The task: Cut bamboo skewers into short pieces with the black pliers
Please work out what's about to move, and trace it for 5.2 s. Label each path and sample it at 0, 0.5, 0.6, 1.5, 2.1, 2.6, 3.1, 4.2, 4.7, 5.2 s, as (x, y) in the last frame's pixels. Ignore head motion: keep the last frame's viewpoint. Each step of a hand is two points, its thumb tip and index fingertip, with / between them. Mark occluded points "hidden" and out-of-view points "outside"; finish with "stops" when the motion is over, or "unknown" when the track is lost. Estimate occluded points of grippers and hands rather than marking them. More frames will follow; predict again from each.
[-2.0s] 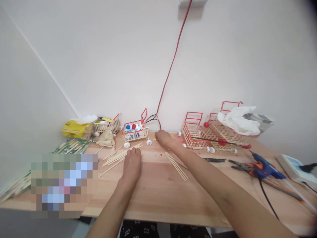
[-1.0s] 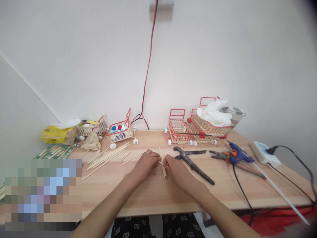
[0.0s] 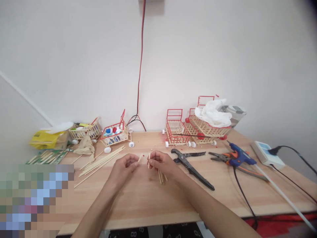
short bamboo piece: (149, 161) (153, 156) (153, 155) (181, 139) (181, 140) (179, 139) (178, 138) (159, 156) (171, 131) (174, 131)
short bamboo piece: (140, 159) (151, 156) (152, 156) hidden hidden hidden hidden hidden hidden (155, 153)
left hand: (138, 164)/(138, 163) (153, 158)/(152, 160) (153, 157)/(152, 161) (157, 155)/(158, 154) (153, 157)/(156, 159) (153, 158)/(156, 159) (153, 158)/(156, 159) (159, 161)/(161, 162) (157, 157)/(158, 161) (156, 156)/(157, 161)
right hand: (149, 161)/(150, 161) (153, 155)/(153, 157) (152, 155)/(154, 157) (181, 140)/(181, 142) (182, 141)/(181, 141) (180, 140)/(180, 142) (180, 139)/(180, 141) (159, 159)/(159, 160) (173, 131)/(172, 133) (173, 133)/(171, 134)

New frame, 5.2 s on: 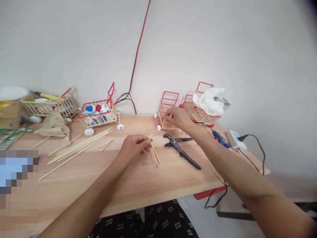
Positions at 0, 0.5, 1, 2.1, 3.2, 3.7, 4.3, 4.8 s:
short bamboo piece: (169, 116) (168, 117) hidden hidden (147, 140) (148, 142) (146, 146) (145, 150)
short bamboo piece: (150, 137) (150, 137) (150, 137) (148, 135) (146, 139) (147, 142) (145, 146) (143, 150)
short bamboo piece: hidden hidden hidden hidden hidden hidden (110, 145) (130, 143)
left hand: (153, 140)/(152, 145) (153, 140)/(152, 144) (153, 140)/(152, 144) (150, 138)/(151, 140) (151, 140)/(152, 142) (152, 141)/(152, 146) (103, 149)/(104, 149) (131, 147)/(128, 150)
right hand: (168, 117)/(166, 118) (168, 117)/(166, 120) (166, 118)/(167, 119) (167, 120)/(166, 121) (151, 135)/(146, 134) (149, 136)/(148, 137) (146, 140)/(145, 142) (145, 143)/(143, 145)

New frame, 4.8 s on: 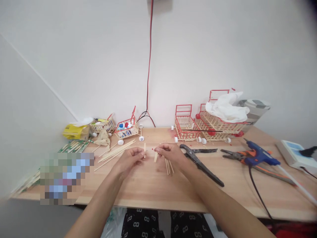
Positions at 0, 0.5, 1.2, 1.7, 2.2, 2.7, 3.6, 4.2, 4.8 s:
short bamboo piece: (156, 156) (157, 158) (157, 160) (156, 160) (154, 157) (158, 153) (158, 155) (154, 153) (144, 168)
short bamboo piece: (155, 156) (156, 158) (157, 160) (156, 160) (153, 157) (158, 153) (157, 155) (153, 153) (143, 168)
short bamboo piece: (145, 149) (154, 157) (156, 160) (155, 160) (153, 156) (157, 153) (156, 155) (152, 153) (142, 167)
left hand: (144, 152)/(144, 155) (158, 158)/(155, 159) (159, 167)/(160, 170) (156, 160)/(161, 159) (157, 158)/(159, 159) (158, 162)/(160, 160) (158, 164)/(159, 157) (156, 158)/(157, 158) (145, 176)/(148, 180)
right hand: (156, 150)/(155, 152) (156, 151)/(156, 153) (155, 151)/(157, 156) (155, 152)/(156, 155) (155, 153)/(153, 154) (156, 148)/(159, 155) (156, 151)/(157, 159) (154, 152)/(154, 158) (198, 171)/(195, 150)

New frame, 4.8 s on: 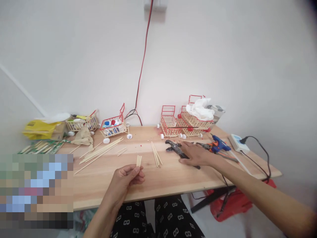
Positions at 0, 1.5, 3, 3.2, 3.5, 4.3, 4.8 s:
black pliers: (179, 151) (184, 177) (172, 149) (175, 147) (168, 142) (171, 138) (171, 138)
short bamboo piece: (139, 161) (168, 176) (159, 148) (157, 144) (141, 143) (138, 149) hidden
short bamboo piece: (138, 161) (167, 175) (158, 148) (157, 143) (140, 142) (137, 148) hidden
short bamboo piece: (137, 161) (166, 175) (158, 147) (156, 142) (140, 142) hidden hidden
short bamboo piece: hidden (124, 151) (124, 151) (124, 151) (124, 151) (124, 151) (141, 146)
left hand: (141, 168)/(143, 172) (168, 184)/(171, 190) (160, 152)/(160, 155) (158, 148)/(159, 151) (139, 146)/(138, 151) (118, 155)/(119, 155) (144, 150)/(143, 151)
right hand: (183, 161)/(179, 144) (188, 187)/(192, 196) (168, 150)/(178, 158) (171, 141)/(174, 156) (169, 134)/(162, 147) (173, 134)/(165, 141) (166, 141)/(163, 143)

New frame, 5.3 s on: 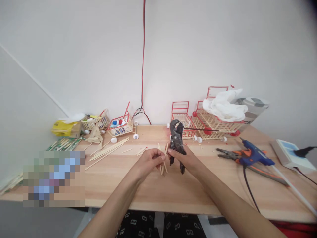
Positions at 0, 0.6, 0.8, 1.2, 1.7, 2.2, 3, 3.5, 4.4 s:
short bamboo piece: (166, 149) (168, 149) (167, 151) (167, 150) (169, 151) (171, 149) (170, 151) (171, 154) (153, 146)
left hand: (169, 158)/(166, 162) (142, 153)/(145, 156) (146, 151)/(147, 153) (169, 147)/(164, 150) (171, 148)/(167, 145) (170, 152)/(169, 151) (172, 158)/(172, 161) (173, 155)/(173, 161) (151, 153)/(149, 158)
right hand: (169, 149)/(168, 151) (169, 146)/(171, 151) (167, 147)/(170, 151) (168, 147)/(169, 150) (170, 147)/(172, 151) (171, 145)/(173, 150) (171, 147)/(169, 144) stops

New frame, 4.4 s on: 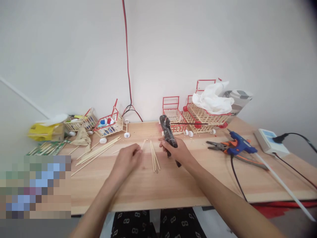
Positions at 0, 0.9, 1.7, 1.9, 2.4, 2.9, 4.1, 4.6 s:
left hand: (142, 151)/(140, 157) (109, 153)/(111, 154) (147, 150)/(146, 153) (129, 150)/(130, 150) (131, 146)/(131, 148) (160, 146)/(158, 149) (164, 153)/(164, 152) (161, 156)/(164, 159)
right hand: (162, 141)/(160, 141) (162, 141)/(161, 139) (160, 145)/(162, 147) (161, 143)/(163, 147) (160, 143)/(163, 148) (161, 145)/(162, 145) (163, 141)/(166, 148) (160, 144)/(164, 150)

